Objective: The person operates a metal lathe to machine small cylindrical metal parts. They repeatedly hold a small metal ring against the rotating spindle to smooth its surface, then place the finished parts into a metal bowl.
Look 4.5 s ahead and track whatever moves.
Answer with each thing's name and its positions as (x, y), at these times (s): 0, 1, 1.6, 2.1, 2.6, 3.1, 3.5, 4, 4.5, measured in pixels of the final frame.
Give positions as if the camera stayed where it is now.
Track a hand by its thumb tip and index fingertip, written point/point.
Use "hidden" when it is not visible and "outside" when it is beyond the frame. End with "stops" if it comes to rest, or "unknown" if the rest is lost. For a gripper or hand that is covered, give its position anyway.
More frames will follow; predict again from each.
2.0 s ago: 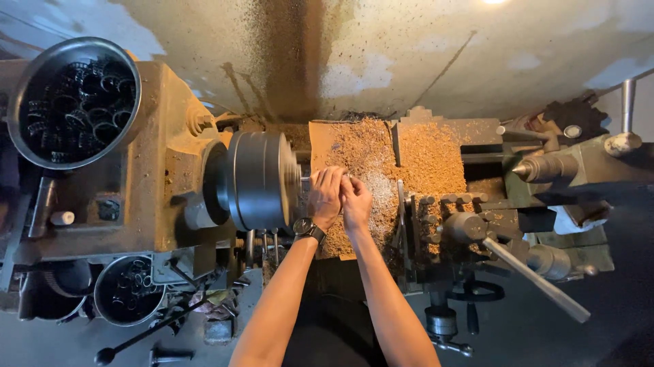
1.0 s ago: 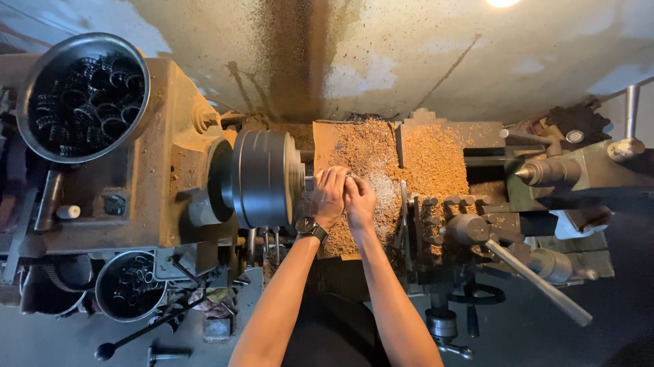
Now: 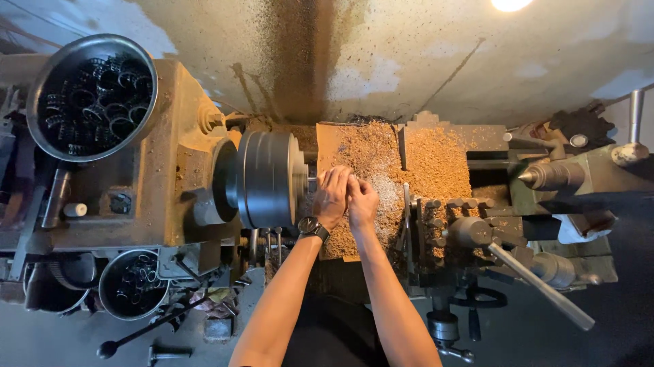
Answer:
small metal ring: hidden hidden hidden (356, 228) (349, 228) (360, 190) (353, 174) stops
left hand: (347, 182)/(349, 168) (348, 181)/(348, 166) (344, 199)/(346, 176) (348, 236)/(348, 223) (346, 240)/(341, 221) (355, 209)/(348, 186) (348, 179)/(348, 167) stops
right hand: (352, 178)/(348, 176) (353, 178)/(349, 181) (360, 175)/(351, 185) (354, 234)/(367, 216) (354, 244)/(361, 220) (368, 191)/(366, 184) (353, 177)/(349, 171) stops

